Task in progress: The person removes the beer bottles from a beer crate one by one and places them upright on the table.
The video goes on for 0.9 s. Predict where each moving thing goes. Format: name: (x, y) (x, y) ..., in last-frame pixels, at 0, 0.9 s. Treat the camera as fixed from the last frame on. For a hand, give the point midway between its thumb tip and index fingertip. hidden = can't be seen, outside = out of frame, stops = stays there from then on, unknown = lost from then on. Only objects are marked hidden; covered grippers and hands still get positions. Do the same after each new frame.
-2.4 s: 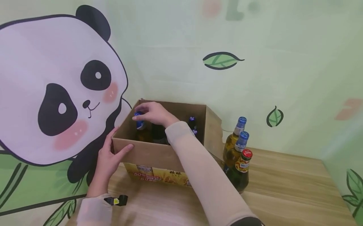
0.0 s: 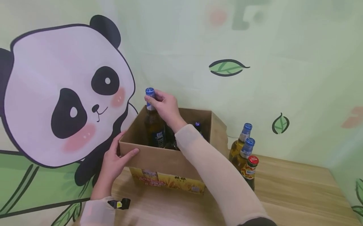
clear beer bottle with blue label: (155, 126) (185, 104)
right hand: (147, 95) (177, 45)

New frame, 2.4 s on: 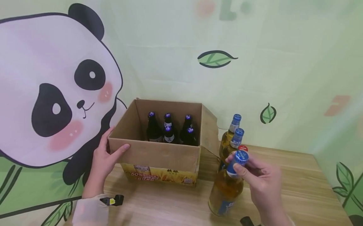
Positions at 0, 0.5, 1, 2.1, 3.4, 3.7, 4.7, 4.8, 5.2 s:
clear beer bottle with blue label: (228, 187) (229, 194) (229, 197) stops
right hand: (228, 154) (229, 164) (230, 168) (230, 170) (227, 174) (226, 174) (236, 162) (237, 156) (211, 125)

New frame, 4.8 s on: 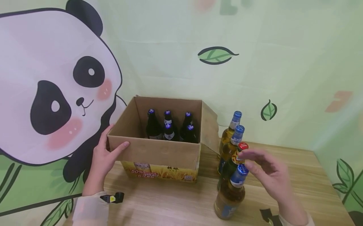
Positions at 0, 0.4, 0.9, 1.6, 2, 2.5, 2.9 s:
dark beer bottle with purple cap: (169, 136) (169, 136) (169, 136) (169, 136) (170, 136) (166, 133) (166, 118)
right hand: (238, 154) (211, 122) (167, 121) (165, 130) (164, 130) (160, 123) (165, 93)

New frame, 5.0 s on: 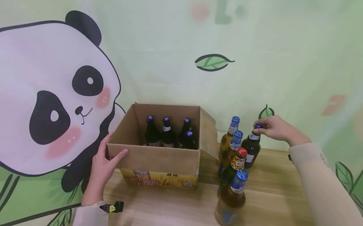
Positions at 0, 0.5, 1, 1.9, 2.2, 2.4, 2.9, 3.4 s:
right hand: (246, 128) (242, 132) (240, 132) (241, 132) (243, 130) (244, 128) (245, 115) (183, 79)

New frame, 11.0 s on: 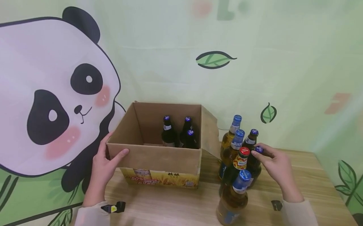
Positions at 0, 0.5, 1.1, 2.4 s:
right hand: (246, 145) (246, 146) (247, 146) (235, 91)

